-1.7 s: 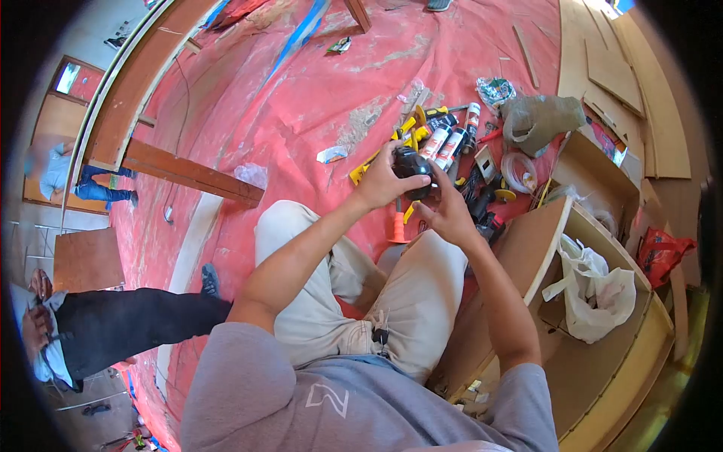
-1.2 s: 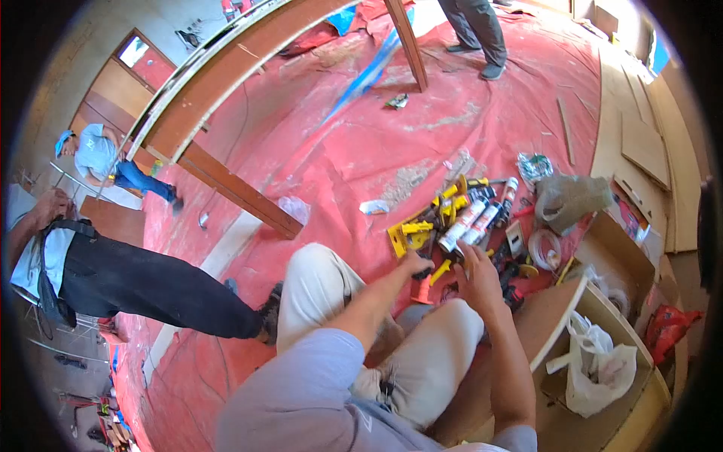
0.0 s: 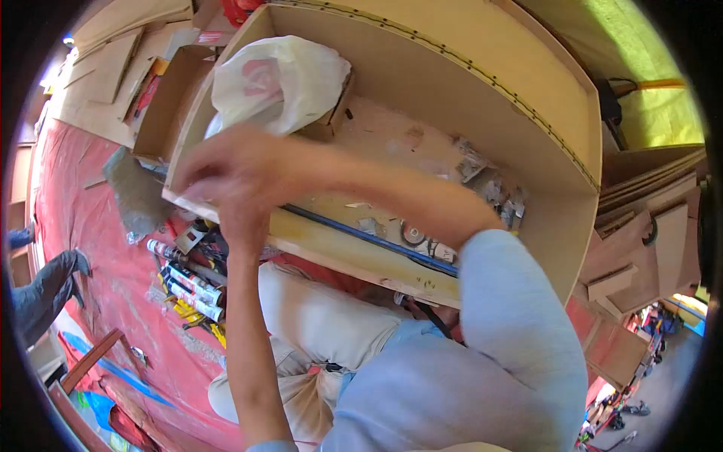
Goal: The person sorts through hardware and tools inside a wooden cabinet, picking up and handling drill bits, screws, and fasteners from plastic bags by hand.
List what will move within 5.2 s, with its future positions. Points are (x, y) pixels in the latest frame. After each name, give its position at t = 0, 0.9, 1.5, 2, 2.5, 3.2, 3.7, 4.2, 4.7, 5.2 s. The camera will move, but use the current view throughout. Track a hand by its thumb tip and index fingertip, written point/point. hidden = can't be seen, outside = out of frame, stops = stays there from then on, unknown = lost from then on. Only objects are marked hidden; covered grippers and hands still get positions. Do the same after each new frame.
white plastic shopping bag: (275, 85) (275, 85) (275, 85) (275, 85) (275, 85) (275, 85) (275, 85) (265, 97) (279, 96) (283, 94)
small thin metal drill bit: hidden hidden hidden hidden (408, 192) (389, 203) (386, 203) (282, 92) hidden hidden
left hand: (260, 191)/(248, 177) (276, 185)/(266, 190) (269, 180)/(260, 186) (268, 180)/(261, 185) (267, 181)/(260, 184) (262, 181)/(256, 188) (213, 187)/(178, 181) (229, 180)/(223, 180) (248, 174)/(243, 172) (255, 176)/(245, 172)
right hand: (197, 196)/(188, 190) (435, 212)/(431, 206) (428, 193)/(425, 186) (396, 219)/(395, 217) (411, 208)/(411, 207) (397, 202)/(396, 203) (388, 204)/(391, 197) (283, 78)/(274, 74) (474, 175)/(477, 161) (471, 203)/(486, 192)

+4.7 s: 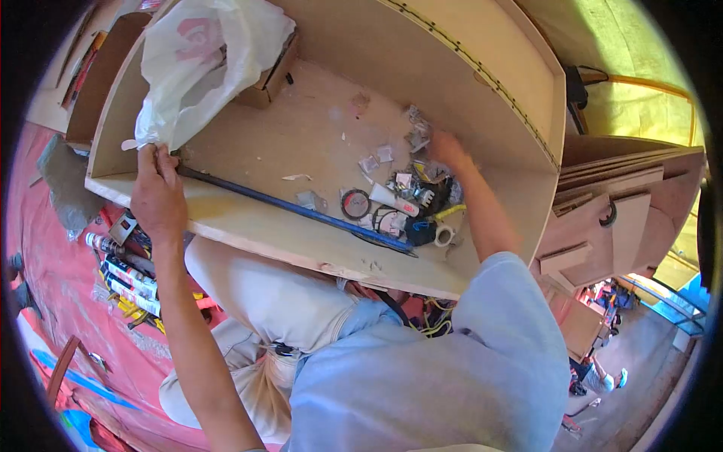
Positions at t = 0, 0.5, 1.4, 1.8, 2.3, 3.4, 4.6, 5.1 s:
white plastic shopping bag: (207, 59) (214, 55) (188, 65) (211, 49) (212, 48) (208, 81) (92, 88) (44, 189)
dusty clear bag of hardware: (433, 167) (433, 167) (384, 128) (236, 152) (238, 151) (238, 151) hidden hidden
left hand: (164, 151)/(160, 149) (173, 153)/(164, 149) (147, 155)/(146, 154) (155, 153)/(155, 154) (159, 152)/(154, 150) (161, 152)/(157, 149) (158, 160)/(157, 154) unknown
right hand: (424, 145)/(428, 131) (420, 175)/(435, 163) (383, 171)/(384, 157) (259, 177)/(244, 169) (411, 134)/(421, 112) (409, 182)/(407, 162) (341, 132)/(331, 104) unknown

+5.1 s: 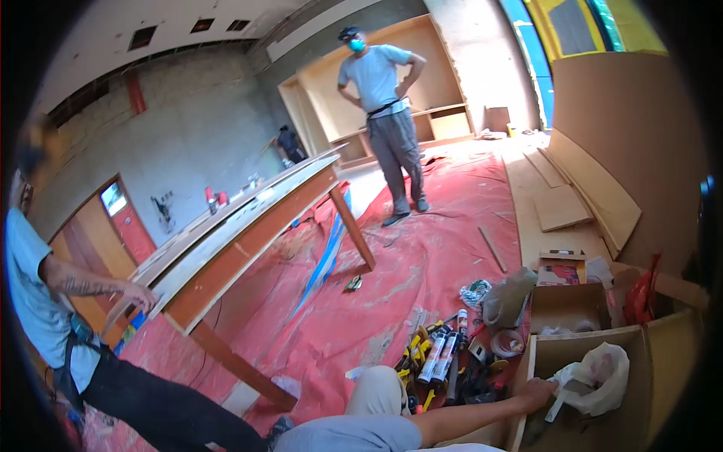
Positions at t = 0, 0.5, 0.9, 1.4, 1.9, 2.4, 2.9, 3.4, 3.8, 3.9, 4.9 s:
white plastic shopping bag: (595, 381) (579, 395) (596, 384) stops
small shiny packet of fasteners: hidden hidden (488, 331) (487, 344) (486, 343) (487, 349) (484, 346) stops

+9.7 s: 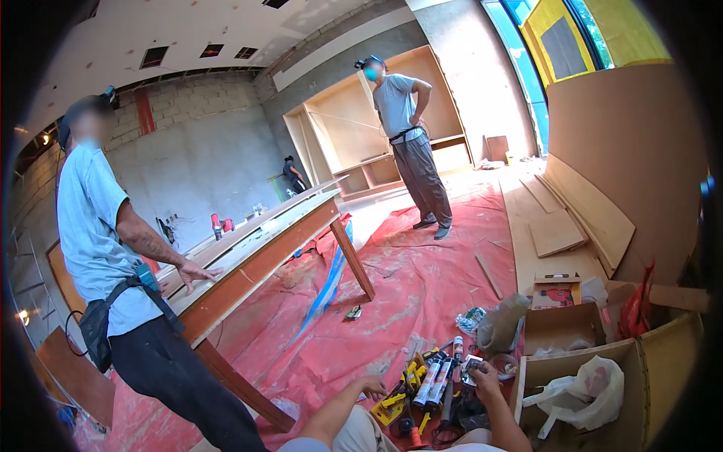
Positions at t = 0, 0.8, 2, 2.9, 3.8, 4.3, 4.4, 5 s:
left hand: (388, 395)/(385, 394) (387, 397)/(384, 396) (388, 396)/(385, 396) (388, 398)/(386, 395) (388, 389)/(388, 385) (348, 168)/(301, 156) (356, 149)/(305, 132) (328, 170)/(241, 144)

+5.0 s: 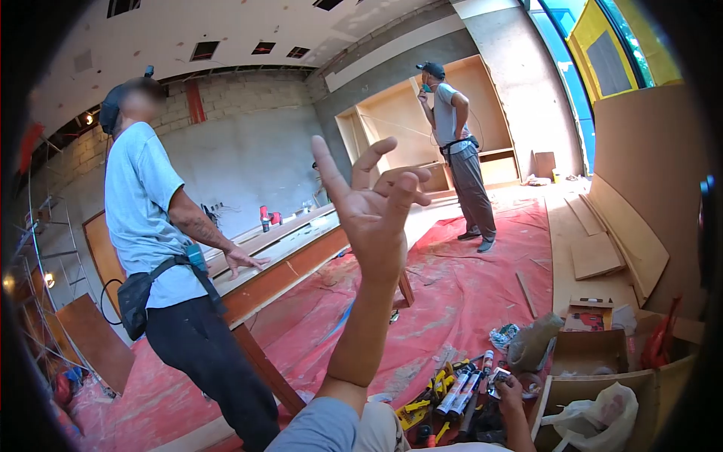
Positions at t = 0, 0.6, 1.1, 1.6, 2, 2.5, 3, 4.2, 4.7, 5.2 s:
left hand: (407, 175)/(322, 143) (309, 181)/(240, 162) (407, 232)/(398, 200) (407, 388)/(408, 381) (416, 394)/(414, 395) stops

